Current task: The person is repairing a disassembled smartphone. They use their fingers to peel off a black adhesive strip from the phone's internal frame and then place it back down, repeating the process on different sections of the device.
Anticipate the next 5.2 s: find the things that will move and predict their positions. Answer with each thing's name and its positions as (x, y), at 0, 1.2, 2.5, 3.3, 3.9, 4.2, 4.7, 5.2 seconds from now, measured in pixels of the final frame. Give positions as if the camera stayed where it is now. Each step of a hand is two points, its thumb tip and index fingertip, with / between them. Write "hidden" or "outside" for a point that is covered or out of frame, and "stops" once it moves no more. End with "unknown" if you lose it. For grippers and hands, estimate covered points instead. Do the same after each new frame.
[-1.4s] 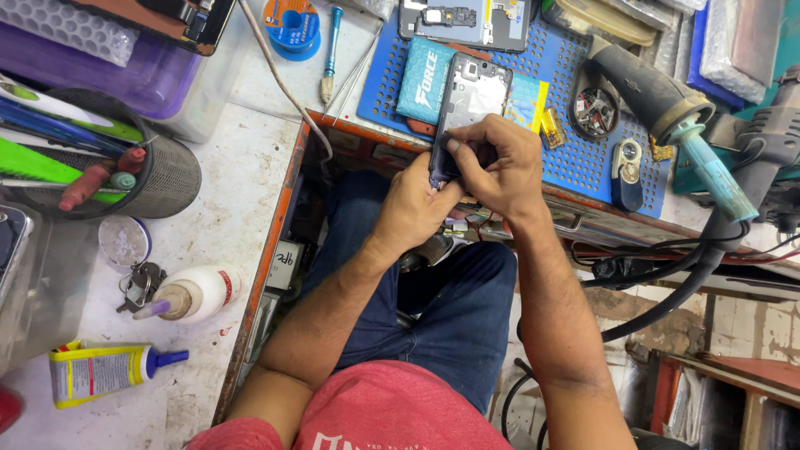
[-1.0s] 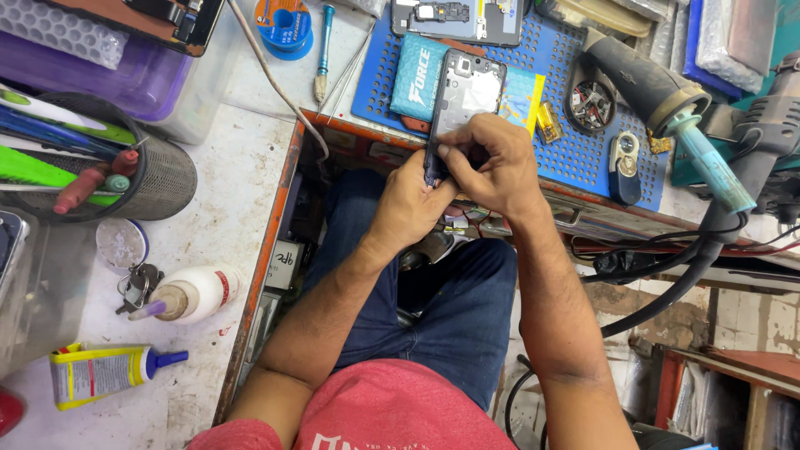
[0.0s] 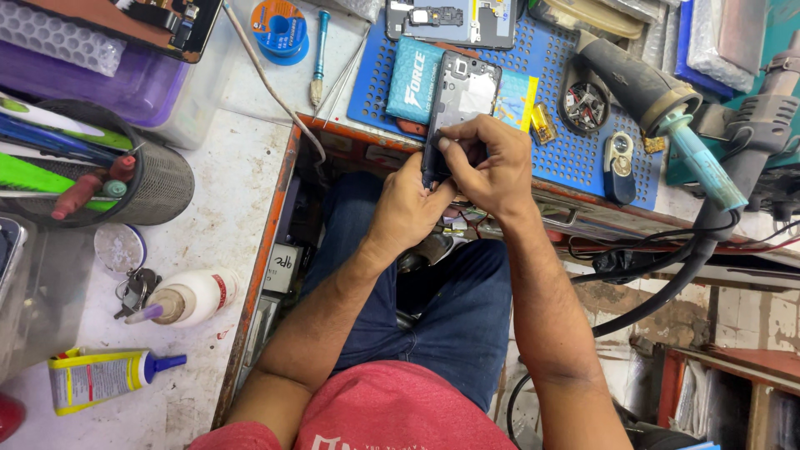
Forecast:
black smartphone internal frame: (461, 122) (462, 122) (461, 122) (461, 126) (458, 126) (492, 135) (503, 157) (524, 155)
left hand: (458, 176)/(450, 166) (462, 179)/(448, 167) (459, 179)/(447, 168) (458, 178)/(446, 166) (456, 180)/(451, 163) (474, 198)/(470, 178) (478, 163)/(466, 177) (457, 179)/(467, 174)
right hand: (447, 144)/(453, 137) (448, 145)/(452, 139) (449, 138)/(455, 133) (448, 146)/(453, 141) (511, 135)/(519, 119) (519, 169)/(499, 158) (507, 181)/(497, 174) (530, 175)/(514, 171)

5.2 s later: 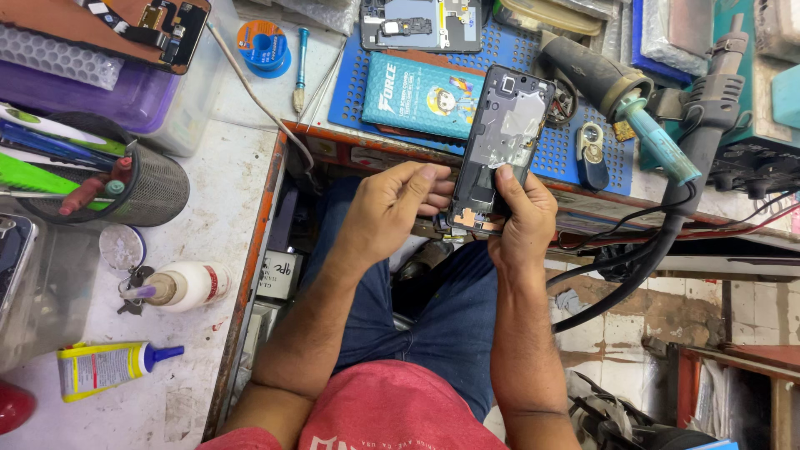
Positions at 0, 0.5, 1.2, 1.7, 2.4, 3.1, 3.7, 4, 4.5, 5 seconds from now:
black smartphone internal frame: (501, 150) (512, 150) (508, 157) (504, 156) (508, 151) (455, 99) (442, 91) stops
left hand: (436, 175)/(448, 170) (443, 196)/(438, 193) (458, 201)/(463, 190) (457, 195)/(459, 186) (458, 198)/(462, 181) (441, 196)/(410, 95) (447, 169)/(407, 74) (446, 167)/(401, 73) stops
right hand: (508, 168)/(493, 166) (513, 172)/(502, 169) (513, 177)/(503, 173) (513, 175)/(499, 168) (511, 170)/(499, 163) (461, 114)/(461, 109) (493, 95)/(496, 65) (439, 112)/(441, 103) (436, 121)/(436, 106) (436, 124)/(429, 109)

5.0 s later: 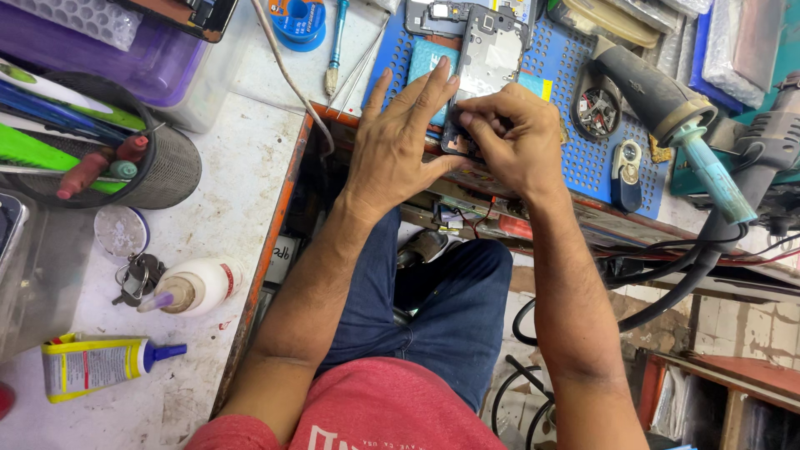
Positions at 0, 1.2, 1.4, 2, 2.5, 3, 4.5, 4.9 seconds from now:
left hand: (467, 165)/(441, 61) (458, 165)/(443, 66) (456, 165)/(443, 69) (456, 163)/(442, 68) (458, 164)/(444, 70) (458, 165)/(444, 72) (451, 166)/(442, 76) (449, 168)/(442, 80)
right hand: (468, 121)/(464, 104) (461, 135)/(456, 121) (461, 135)/(459, 120) (457, 145)/(451, 130) (462, 135)/(459, 121) (465, 133)/(461, 122) (459, 137)/(458, 125) (457, 140)/(458, 127)

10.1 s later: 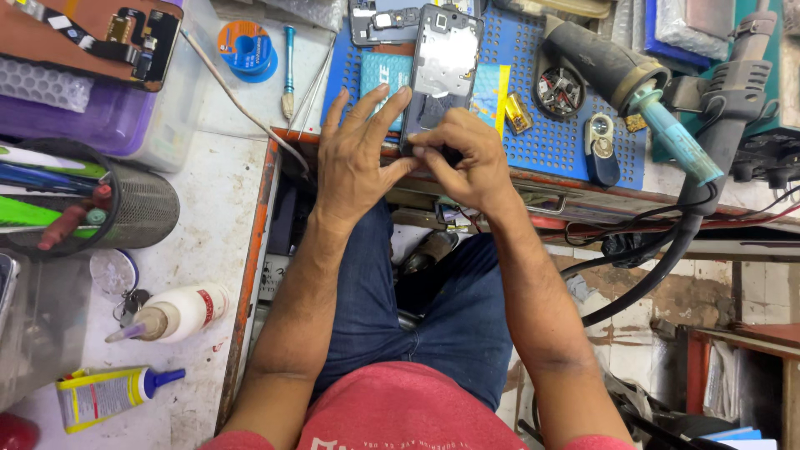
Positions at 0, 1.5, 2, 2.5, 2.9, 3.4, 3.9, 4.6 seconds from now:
left hand: (421, 164)/(404, 93) (425, 163)/(409, 114) (427, 162)/(419, 120) stops
right hand: (420, 149)/(418, 138) (430, 133)/(429, 122) (433, 140)/(432, 132) (431, 137)/(434, 129) (428, 143)/(430, 134) stops

